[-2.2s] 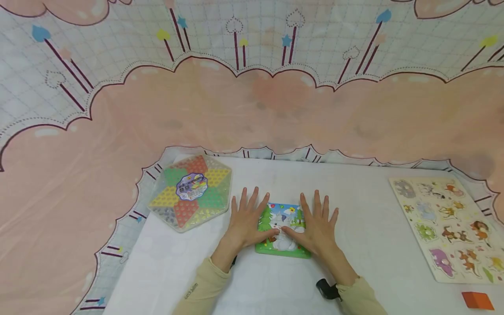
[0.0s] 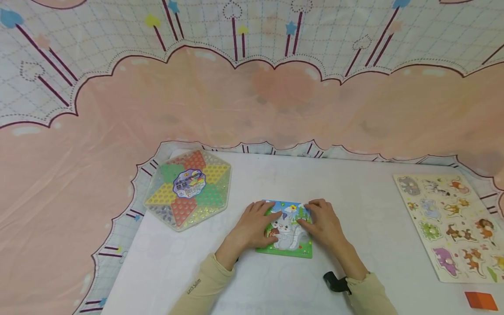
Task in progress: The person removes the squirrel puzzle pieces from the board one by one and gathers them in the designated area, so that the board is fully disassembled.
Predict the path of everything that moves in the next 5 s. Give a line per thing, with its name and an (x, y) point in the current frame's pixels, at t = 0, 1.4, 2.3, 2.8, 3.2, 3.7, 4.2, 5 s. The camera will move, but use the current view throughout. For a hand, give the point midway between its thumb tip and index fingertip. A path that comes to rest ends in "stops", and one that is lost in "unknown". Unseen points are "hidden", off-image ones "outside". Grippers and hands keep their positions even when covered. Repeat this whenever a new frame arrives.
puzzle piece with sky and trees: (300, 213) (300, 212) (301, 210) (305, 207) (313, 205) (325, 203) (337, 201) (356, 199)
left hand: (274, 225) (274, 226) (274, 227) (274, 227) (272, 227) (270, 232) (269, 232) (266, 236)
right hand: (297, 214) (297, 209) (301, 206) (307, 204) (314, 202) (326, 199) (338, 198) (356, 198)

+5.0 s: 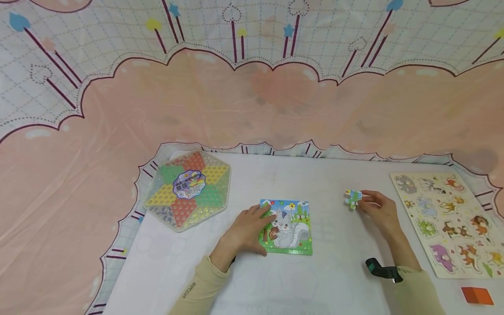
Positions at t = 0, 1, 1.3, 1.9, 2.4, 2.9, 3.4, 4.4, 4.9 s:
puzzle piece with sky and trees: (354, 198) (365, 197) (366, 197) (365, 193) (361, 190) stops
right hand: (354, 196) (366, 197) (367, 197) (365, 191) (363, 188) (362, 188) (362, 189) (362, 189) (356, 191)

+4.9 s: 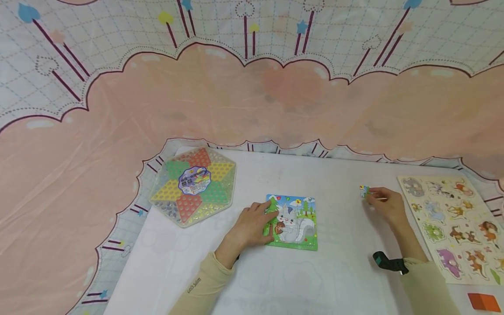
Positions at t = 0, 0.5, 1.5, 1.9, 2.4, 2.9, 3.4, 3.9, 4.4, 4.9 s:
right hand: (363, 193) (339, 198) (306, 218) (304, 222) (304, 222) (304, 222) (304, 222) (305, 220) stops

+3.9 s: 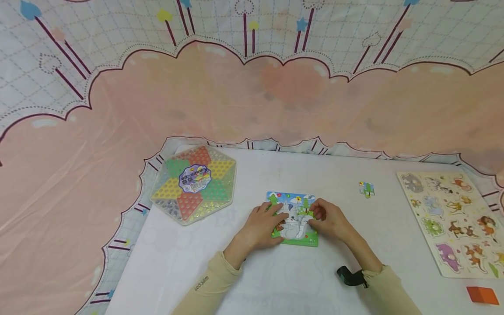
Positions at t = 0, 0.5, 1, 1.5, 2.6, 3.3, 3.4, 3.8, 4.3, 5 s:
puzzle piece with squirrel tail tip: (306, 216) (305, 215) (305, 214) (311, 211) (354, 204) (369, 205) stops
right hand: (305, 217) (306, 216) (305, 215) (311, 210) (355, 201) (370, 201) (371, 201) (368, 202) stops

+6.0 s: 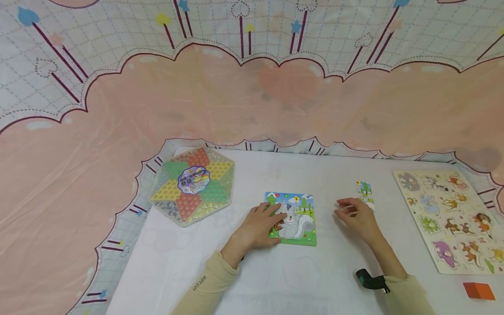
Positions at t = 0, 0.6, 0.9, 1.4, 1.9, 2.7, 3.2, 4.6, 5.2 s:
puzzle piece with grass and tail base: (306, 234) (306, 234) (307, 231) (307, 231) (307, 230) (307, 227) (327, 225) (365, 221) (370, 222)
right hand: (331, 207) (302, 222) (299, 226) (298, 229) (298, 229) (306, 222) (325, 217) (363, 211) (364, 215)

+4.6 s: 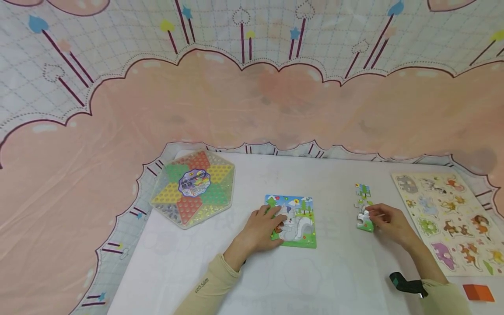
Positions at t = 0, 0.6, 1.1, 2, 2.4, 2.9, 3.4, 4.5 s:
right hand: (362, 213) (364, 217) (365, 216) (362, 212) (335, 207) (307, 206) (292, 206) (287, 206)

